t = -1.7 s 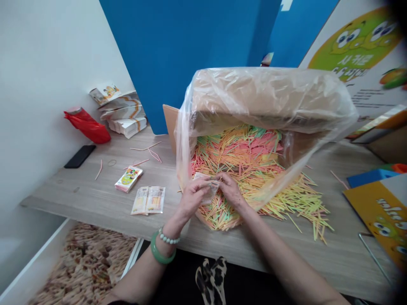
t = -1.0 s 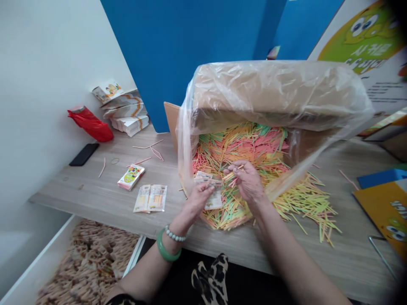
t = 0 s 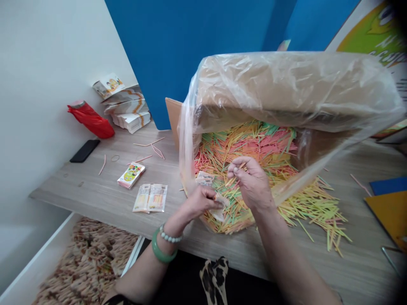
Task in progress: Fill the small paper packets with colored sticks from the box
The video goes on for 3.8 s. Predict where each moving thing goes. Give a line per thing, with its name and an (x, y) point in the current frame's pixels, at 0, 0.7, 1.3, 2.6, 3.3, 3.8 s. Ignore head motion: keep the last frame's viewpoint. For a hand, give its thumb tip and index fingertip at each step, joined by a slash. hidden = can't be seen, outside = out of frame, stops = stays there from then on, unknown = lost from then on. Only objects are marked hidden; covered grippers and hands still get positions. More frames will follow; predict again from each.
small printed packet: (218, 206) (214, 194) (221, 193) (213, 195) (215, 188) (219, 181)
small bunch of colored sticks: (235, 174) (235, 178) (229, 179) (222, 181) (219, 183) hidden
left hand: (227, 206)/(214, 208) (221, 189)/(217, 193) (229, 192)/(224, 199) (222, 189)/(221, 198) (216, 178)/(216, 191) (221, 176)/(223, 183)
right hand: (233, 168)/(236, 163) (235, 171)/(238, 167) (234, 173)/(236, 169) (225, 174)/(222, 172) (222, 174)/(217, 175) (220, 174)/(216, 169)

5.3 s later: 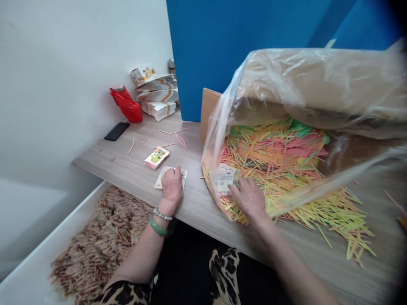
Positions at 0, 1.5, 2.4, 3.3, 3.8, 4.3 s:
small printed packet: (226, 178) (226, 177) (228, 178) (244, 180) (239, 175) (247, 178)
small bunch of colored sticks: hidden hidden (259, 164) (260, 174) (262, 171) (257, 178)
left hand: (180, 174)/(180, 171) (237, 178)/(234, 176) (239, 175)/(236, 176) (255, 180)/(253, 184) (255, 176)/(255, 173) (264, 177)/(264, 176)
right hand: (233, 185)/(236, 186) (250, 175)/(242, 170) (259, 165)/(252, 165) (259, 176)/(258, 168) (258, 172)/(255, 172) (248, 178)/(247, 176)

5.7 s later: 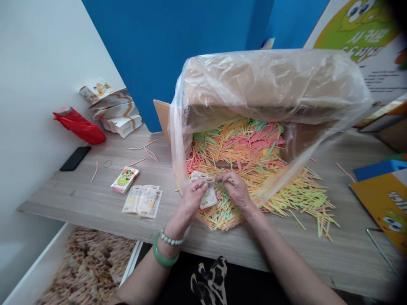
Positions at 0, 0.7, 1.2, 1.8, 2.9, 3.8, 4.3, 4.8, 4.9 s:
small printed packet: (208, 193) (211, 194) (211, 193) (213, 199) (214, 181) (197, 199) (151, 197) (147, 203) (147, 203)
small bunch of colored sticks: (222, 180) (220, 186) (230, 174) (219, 181) (221, 173) hidden hidden hidden hidden
left hand: (213, 184)/(211, 187) (216, 187)/(215, 188) (215, 189)/(206, 198) (221, 194)/(215, 199) (220, 178)/(225, 181) (194, 198)/(201, 197) (150, 191)/(150, 182) (178, 198)/(183, 193) (186, 197)/(192, 192)
right hand: (224, 184)/(221, 183) (217, 188)/(214, 190) (227, 174)/(227, 174) (220, 171)/(223, 173) (216, 172)/(210, 171) (194, 201)/(193, 204) (217, 184)/(214, 185) (204, 188)/(202, 189) (205, 187)/(203, 188)

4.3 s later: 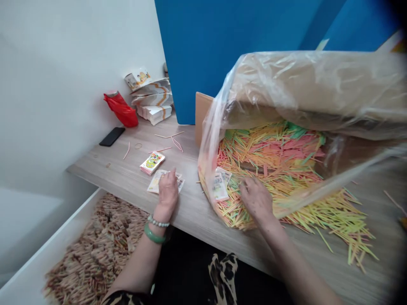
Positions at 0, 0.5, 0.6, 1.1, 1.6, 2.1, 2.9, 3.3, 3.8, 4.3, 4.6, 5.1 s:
small printed packet: (220, 186) (221, 185) (222, 184) (246, 183) (251, 186) (255, 188) (253, 189) (244, 186) (242, 188) (241, 187) (236, 177) (250, 187)
small bunch of colored sticks: hidden hidden hidden hidden hidden hidden hidden (302, 158) (304, 157) (314, 154) (298, 161) (269, 173)
left hand: (174, 177)/(175, 168) (206, 187)/(211, 184) (214, 187)/(219, 184) (256, 183)/(248, 183) (259, 182)/(250, 182) (263, 186)/(255, 186) (259, 186)/(250, 187) (249, 183)/(242, 184) (248, 185)/(239, 186) (246, 184)/(237, 185) (240, 175)/(236, 173) (251, 184)/(252, 189)
right hand: (242, 183)/(237, 183) (227, 184)/(224, 185) (229, 183)/(226, 184) (245, 187)/(246, 189) (333, 175)/(317, 184) (305, 175)/(295, 171) (299, 167)/(293, 165) (302, 162)/(300, 162) (305, 163)/(302, 163) (309, 158)/(311, 166) (288, 162)/(283, 167) unknown

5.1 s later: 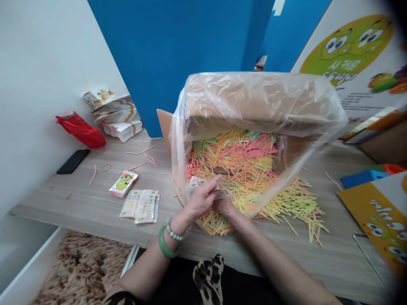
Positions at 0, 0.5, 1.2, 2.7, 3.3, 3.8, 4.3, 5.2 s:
small printed packet: (218, 194) (213, 188) (206, 195) (209, 194) (212, 195) (212, 195) (210, 195) (211, 192)
small bunch of colored sticks: (235, 177) (218, 189) (217, 186) (224, 175) (216, 180) (213, 183) stops
left hand: (219, 191)/(221, 195) (215, 188)/(214, 188) (210, 187)/(207, 193) (212, 191)/(202, 199) (218, 193)/(209, 199) (216, 190)/(212, 198) (212, 183)/(214, 189) (212, 181)/(215, 189)

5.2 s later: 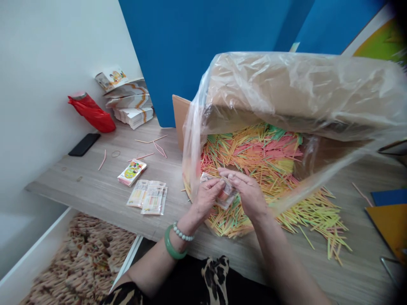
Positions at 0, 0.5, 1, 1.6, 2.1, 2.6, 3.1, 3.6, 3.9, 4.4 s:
small printed packet: (226, 193) (224, 195) (226, 197) (219, 190) (220, 197) (195, 215) (193, 229) (168, 210) (167, 203) (155, 208)
left hand: (228, 182)/(229, 189) (225, 182)/(225, 191) (228, 185)/(230, 191) (222, 182)/(223, 191) (224, 196)/(228, 197) (195, 213)/(201, 209) (192, 223)/(194, 223) (176, 200)/(176, 202) (171, 195)/(175, 195) (188, 194)/(185, 183)
right hand: (228, 175)/(222, 174) (241, 170)/(231, 170) (235, 176)/(229, 176) (228, 183)/(224, 176) (224, 196)/(224, 195) (193, 221)/(193, 222) (187, 234)/(185, 237) (215, 199)/(214, 202) (210, 194)/(210, 194) (216, 195)/(218, 198)

